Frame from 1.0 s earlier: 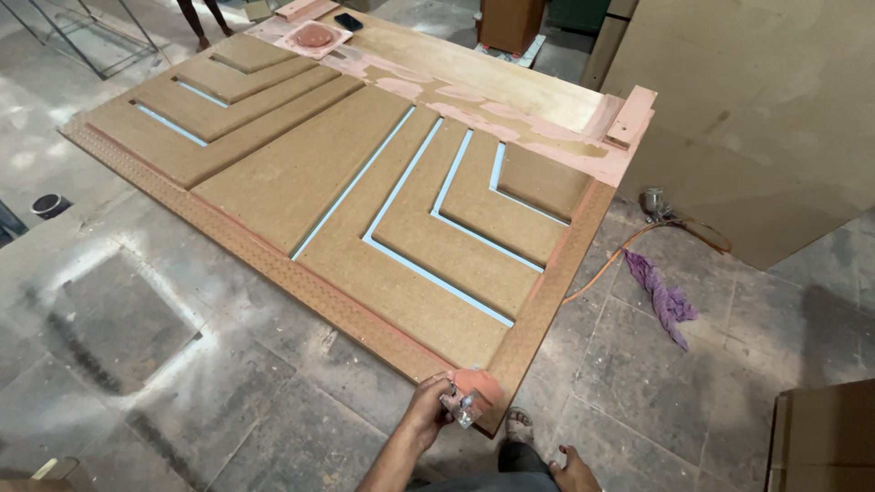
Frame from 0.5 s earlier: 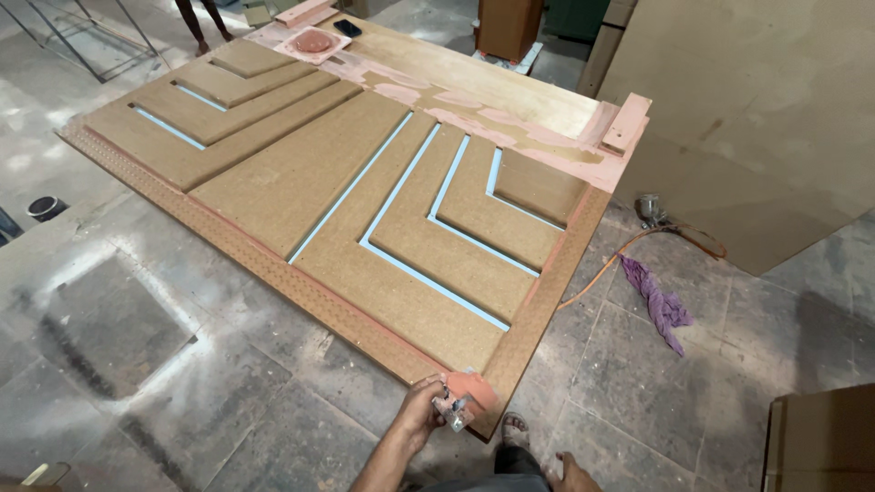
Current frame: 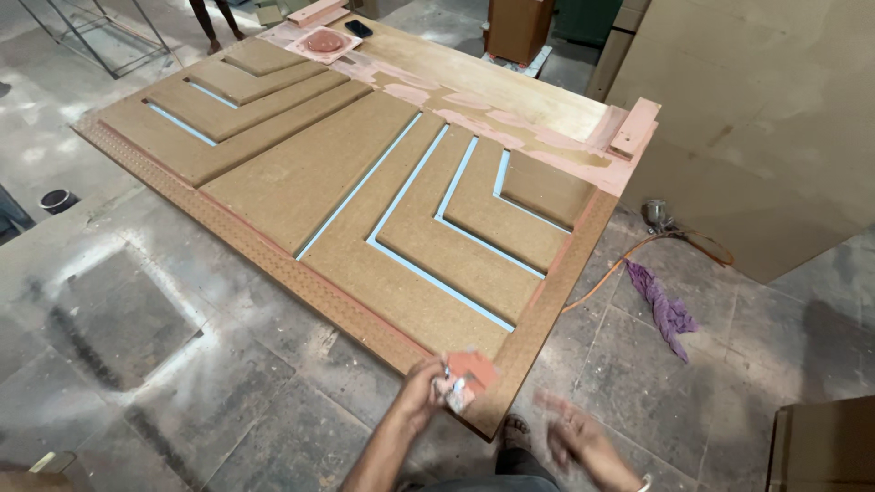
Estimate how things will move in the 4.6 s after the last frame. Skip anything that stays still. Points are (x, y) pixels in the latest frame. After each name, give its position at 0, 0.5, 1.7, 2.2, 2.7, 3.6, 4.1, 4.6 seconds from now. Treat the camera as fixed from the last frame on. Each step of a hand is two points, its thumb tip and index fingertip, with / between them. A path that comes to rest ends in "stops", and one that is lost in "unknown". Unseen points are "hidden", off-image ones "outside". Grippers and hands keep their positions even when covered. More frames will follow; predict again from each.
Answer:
metal scraper blade with pink putty: (468, 380) (485, 372) (469, 388) (469, 394) (466, 392) (469, 388) (479, 397) (512, 392)
left hand: (446, 369)/(459, 358) (464, 348)/(476, 342) (448, 381)/(461, 367) (447, 387)/(457, 377) (446, 387)/(457, 376) (450, 382)/(462, 369) (468, 381)/(485, 365) (490, 376)/(505, 356)
right hand: (551, 420)/(538, 396) (707, 345)/(693, 305) (541, 357)/(529, 348) (528, 310)/(520, 296) (515, 321)/(513, 318) (520, 344)/(505, 328) (559, 404)/(513, 375) (550, 397)/(527, 364)

